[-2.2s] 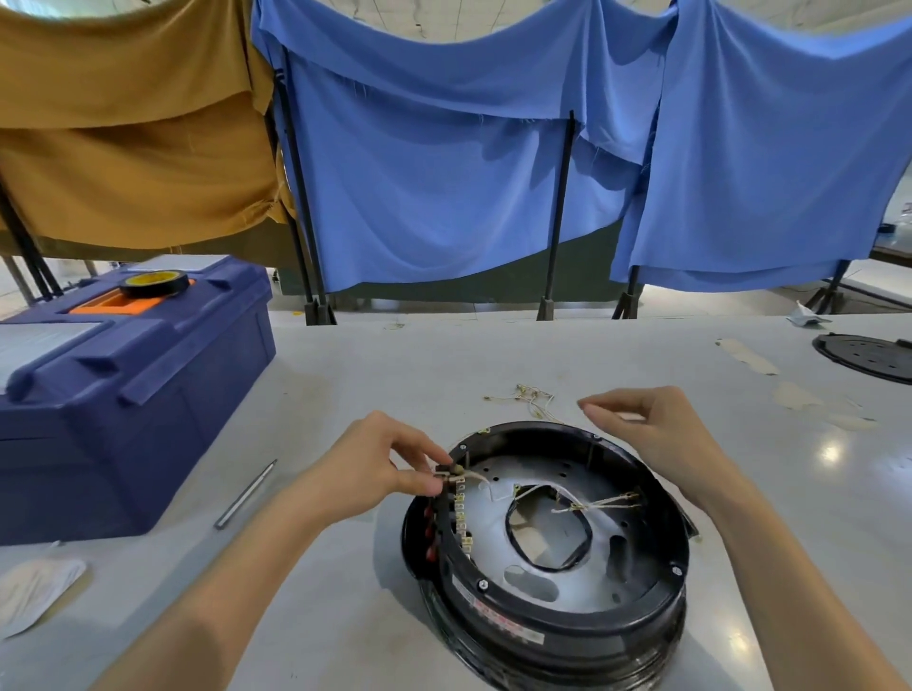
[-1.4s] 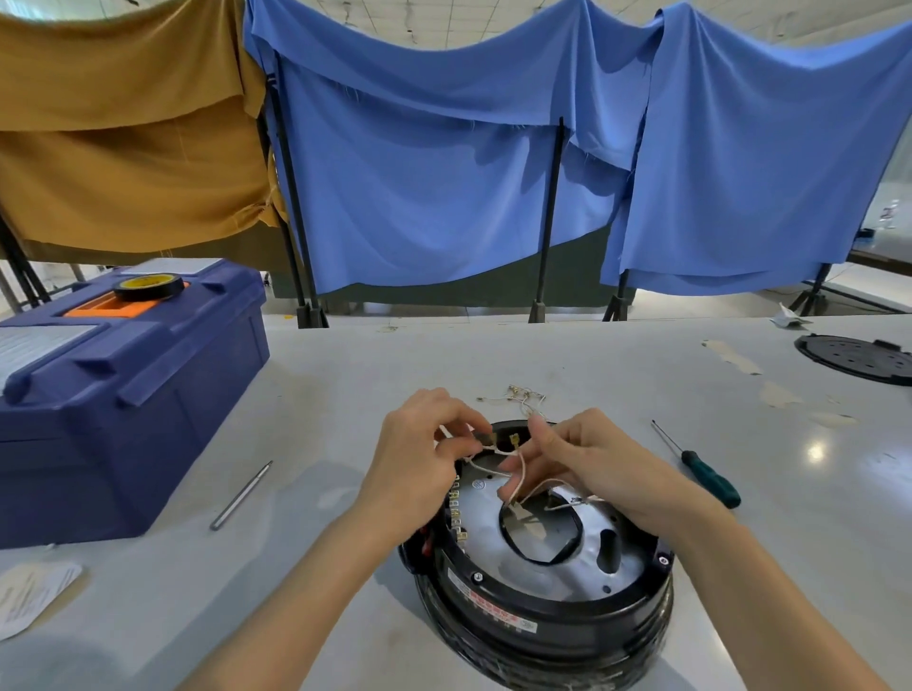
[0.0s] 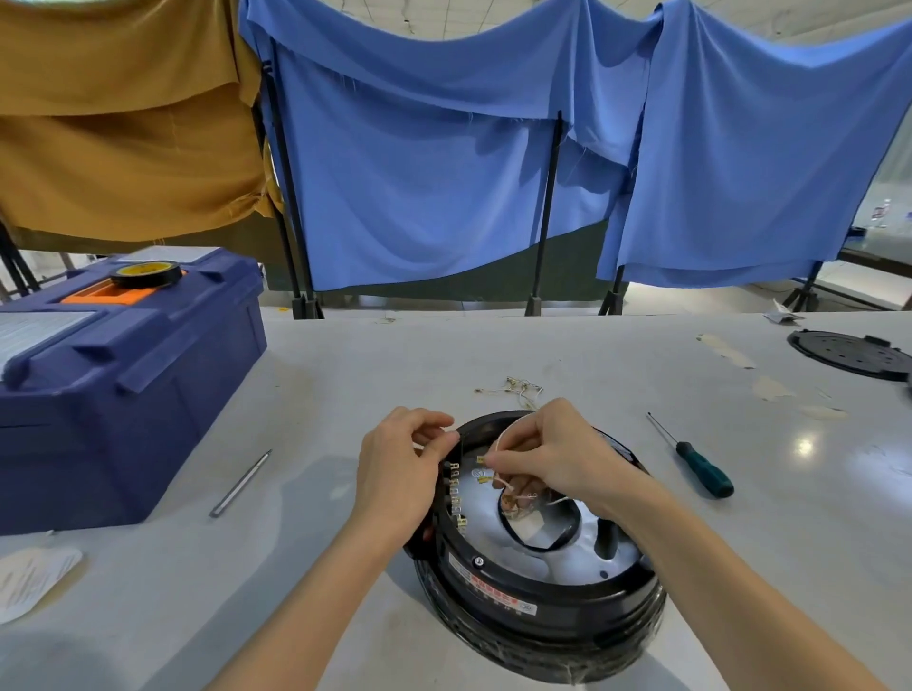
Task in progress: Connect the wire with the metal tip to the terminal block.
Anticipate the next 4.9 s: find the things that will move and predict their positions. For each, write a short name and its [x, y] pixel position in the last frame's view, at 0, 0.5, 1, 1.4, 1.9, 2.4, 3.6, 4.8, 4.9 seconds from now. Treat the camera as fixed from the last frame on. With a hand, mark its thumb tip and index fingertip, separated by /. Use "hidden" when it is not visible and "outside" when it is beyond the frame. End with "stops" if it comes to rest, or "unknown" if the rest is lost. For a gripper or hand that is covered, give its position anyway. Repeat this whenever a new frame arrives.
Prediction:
white wire with brass terminals: [502, 482] [478, 468] [476, 462] [490, 481] [481, 495] [477, 493] [486, 460] [506, 427] [500, 436]
left hand: [454, 427]/[459, 420] [487, 437]/[499, 435] [482, 424]/[490, 426] [445, 441]/[438, 436] [443, 452]/[436, 466] [438, 450]/[437, 476] [465, 462]/[473, 441] [499, 430]/[495, 456] [504, 446]/[503, 474]
right hand: [485, 461]/[493, 473] [468, 478]/[463, 482] [477, 478]/[481, 487] [479, 481]/[487, 489] [478, 493]/[480, 493] [473, 487]/[472, 481] [474, 454]/[480, 465] [517, 400]/[505, 390] [510, 409]/[494, 399]

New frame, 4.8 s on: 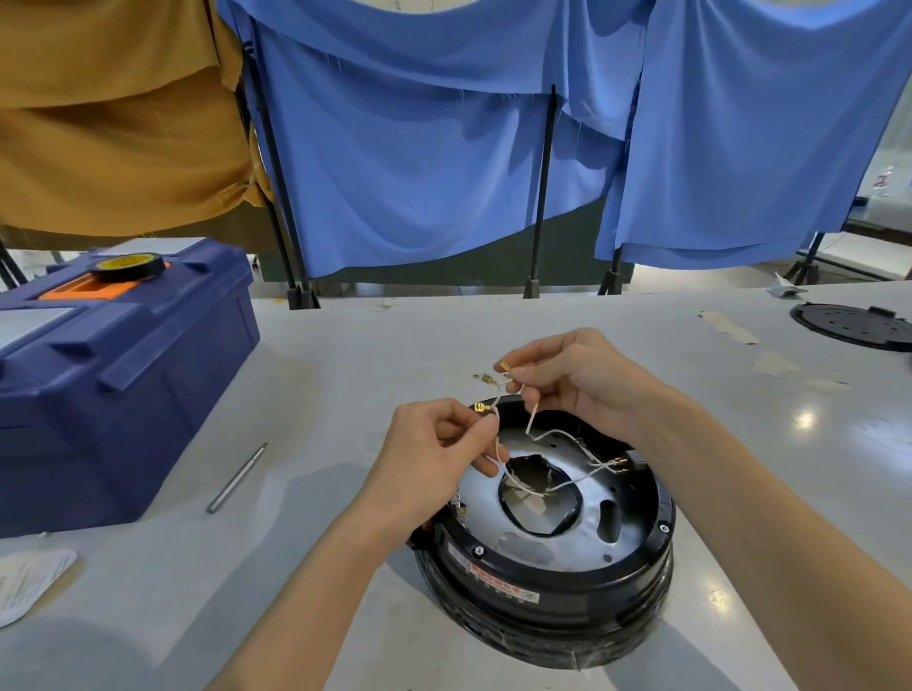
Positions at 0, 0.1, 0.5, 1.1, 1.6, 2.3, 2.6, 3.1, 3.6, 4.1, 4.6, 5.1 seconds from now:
white wire with brass terminals: [503, 413] [498, 423] [492, 483] [475, 502] [471, 505] [469, 504] [469, 503] [469, 504] [468, 505] [472, 506] stops
left hand: [496, 416]/[492, 443] [502, 433]/[501, 462] [486, 496]/[463, 481] [449, 439]/[435, 470] [446, 437]/[433, 461] [442, 440]/[440, 468] [441, 441]/[440, 463] [439, 445]/[437, 474] [438, 444]/[433, 479] [442, 449]/[444, 470] [452, 462]/[441, 470] [450, 464]/[447, 482]
right hand: [514, 385]/[502, 375] [507, 394]/[490, 384] [492, 460]/[479, 455] [484, 471]/[474, 470] [480, 470]/[471, 469] [474, 466]/[470, 459] [475, 467]/[469, 460] [479, 462]/[478, 438] [477, 454]/[472, 436] [475, 456]/[469, 455] [456, 484]/[455, 482] [471, 486]/[467, 482]

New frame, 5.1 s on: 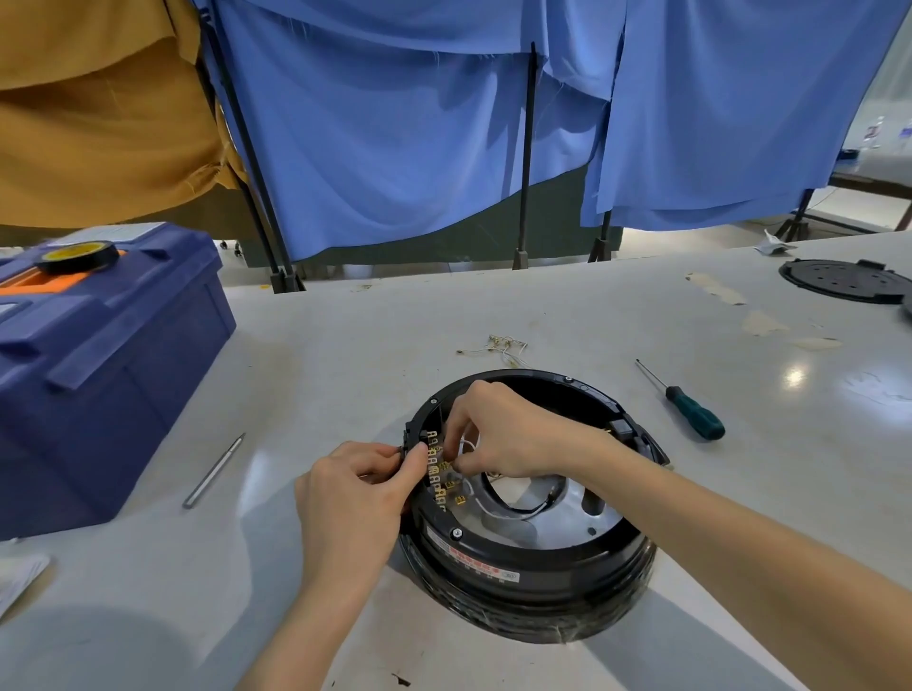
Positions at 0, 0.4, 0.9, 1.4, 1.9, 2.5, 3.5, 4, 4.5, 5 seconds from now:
right hand: [453, 464]/[449, 460] [450, 463]/[445, 462] [446, 466]/[439, 458] [471, 456]/[479, 473] [455, 465]/[452, 475] [455, 466]/[449, 470] [444, 471]/[449, 476] [448, 472]/[450, 478] [451, 473]/[448, 475] [443, 475]/[450, 476]

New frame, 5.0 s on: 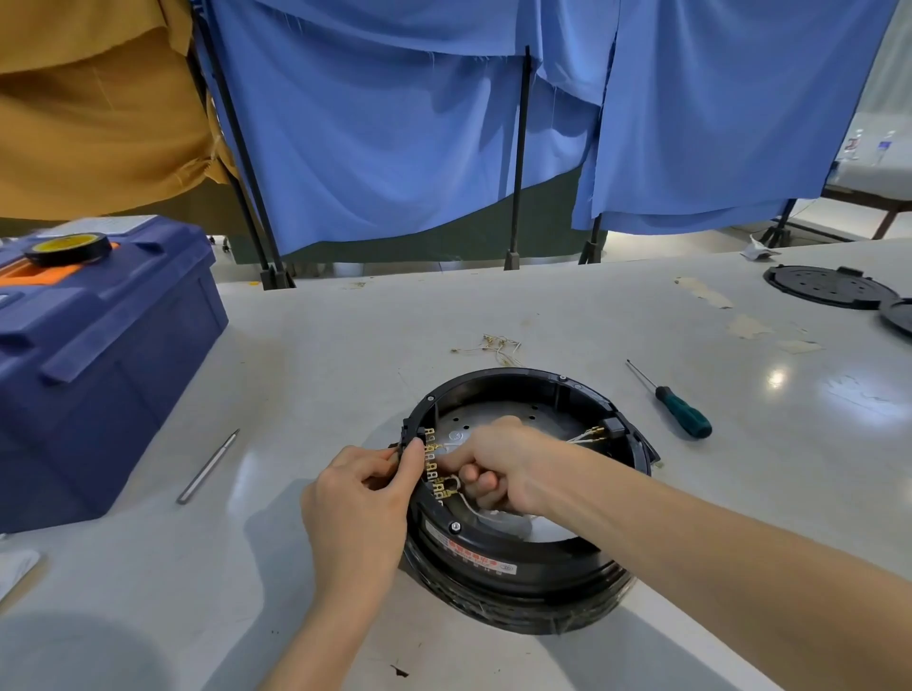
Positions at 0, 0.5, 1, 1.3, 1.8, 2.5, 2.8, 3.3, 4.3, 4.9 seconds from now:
left hand: [419, 440]/[421, 462] [429, 461]/[410, 475] [429, 465]/[418, 489] [424, 469]/[417, 489] [424, 468]/[417, 489] [424, 469]/[419, 497] [423, 471]/[420, 491] [432, 482]/[425, 501] [425, 488]/[423, 521] [425, 488]/[421, 517]
right hand: [441, 469]/[448, 470] [446, 481]/[471, 489] [456, 485]/[477, 486] [449, 485]/[471, 480] [449, 484]/[471, 482] [447, 486]/[467, 480] [452, 491]/[478, 492] [449, 500]/[460, 506] [459, 491]/[462, 503] [466, 502]/[462, 502]

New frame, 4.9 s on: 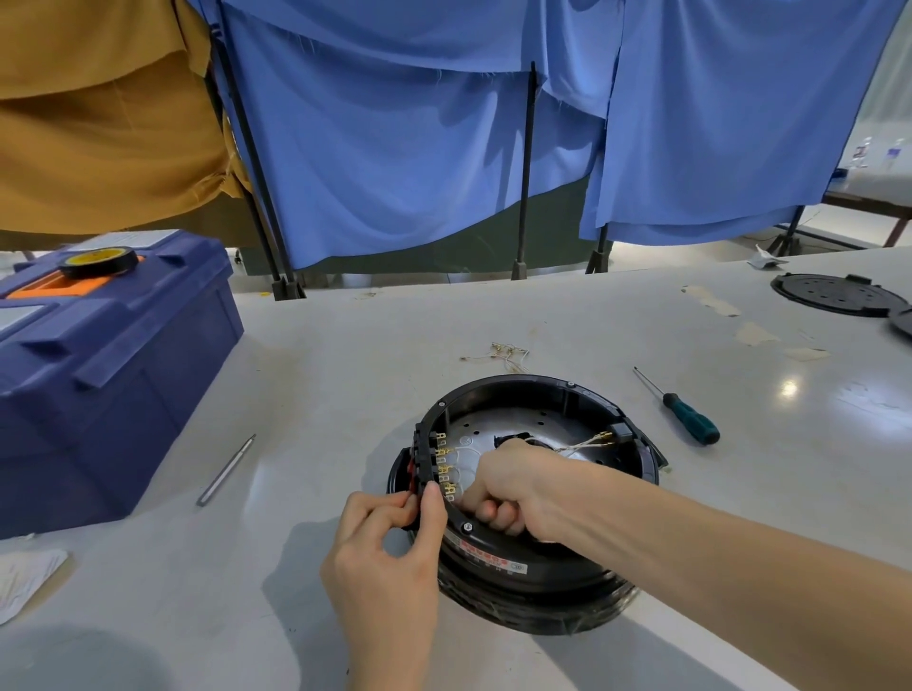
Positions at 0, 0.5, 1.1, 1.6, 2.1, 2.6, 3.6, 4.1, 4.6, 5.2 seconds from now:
round black appliance base: [527, 503] [527, 503] [535, 501] [493, 499] [479, 501] stops
white wire with brass terminals: [457, 484] [457, 480] [403, 492] stops
white wire with brass terminals: [509, 350] [509, 350] [509, 350] [509, 350] [509, 350] [509, 350] [509, 350] [478, 344] [464, 407] [465, 432]
left hand: [436, 491]/[433, 520] [433, 494]/[435, 518] [441, 422]/[428, 404] [391, 424]/[393, 407] [378, 421]/[382, 404] [393, 403]/[385, 385] [398, 400]/[405, 384] [430, 364]/[409, 318] [424, 360]/[440, 373] [436, 389]/[437, 392]
right hand: [476, 506]/[473, 505] [471, 505]/[475, 503] [555, 363]/[555, 368] [503, 382]/[505, 373] [486, 433]/[483, 370] [521, 365]/[508, 362] [550, 359]/[549, 361] [530, 359]/[530, 360] [478, 332]/[463, 367] [437, 395]/[440, 408]

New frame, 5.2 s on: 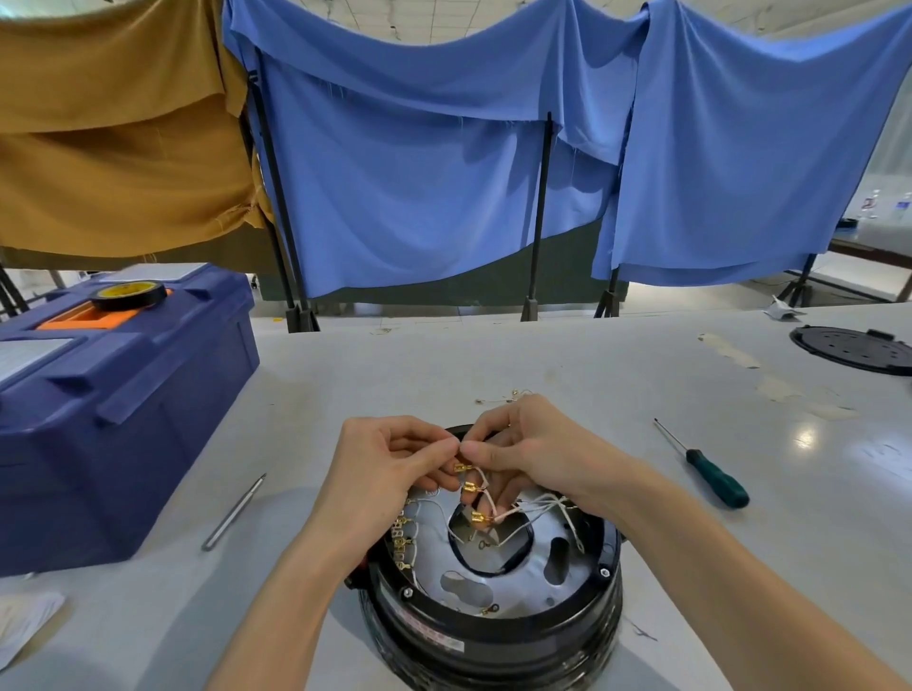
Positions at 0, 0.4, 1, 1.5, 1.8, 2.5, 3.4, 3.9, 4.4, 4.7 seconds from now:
white wire with brass terminals: [486, 492] [473, 512] [441, 521] [439, 522] [461, 504] [441, 455] [432, 514] [426, 515] [420, 517] [418, 517]
left hand: [457, 444]/[459, 448] [402, 460]/[384, 452] [391, 470]/[383, 491] [390, 471]/[385, 491] [420, 487]/[427, 460] [425, 484]/[427, 497] [380, 471]/[381, 489] [379, 472]/[382, 501] [379, 475]/[382, 509] [379, 476]/[379, 512]
right hand: [458, 451]/[460, 464] [454, 488]/[455, 496] [426, 499]/[426, 499] [429, 501]/[428, 501] [433, 489]/[429, 486] [438, 432]/[430, 446] [416, 490]/[421, 493] [416, 493]/[418, 491] [427, 511]/[420, 497] [444, 485]/[428, 481]

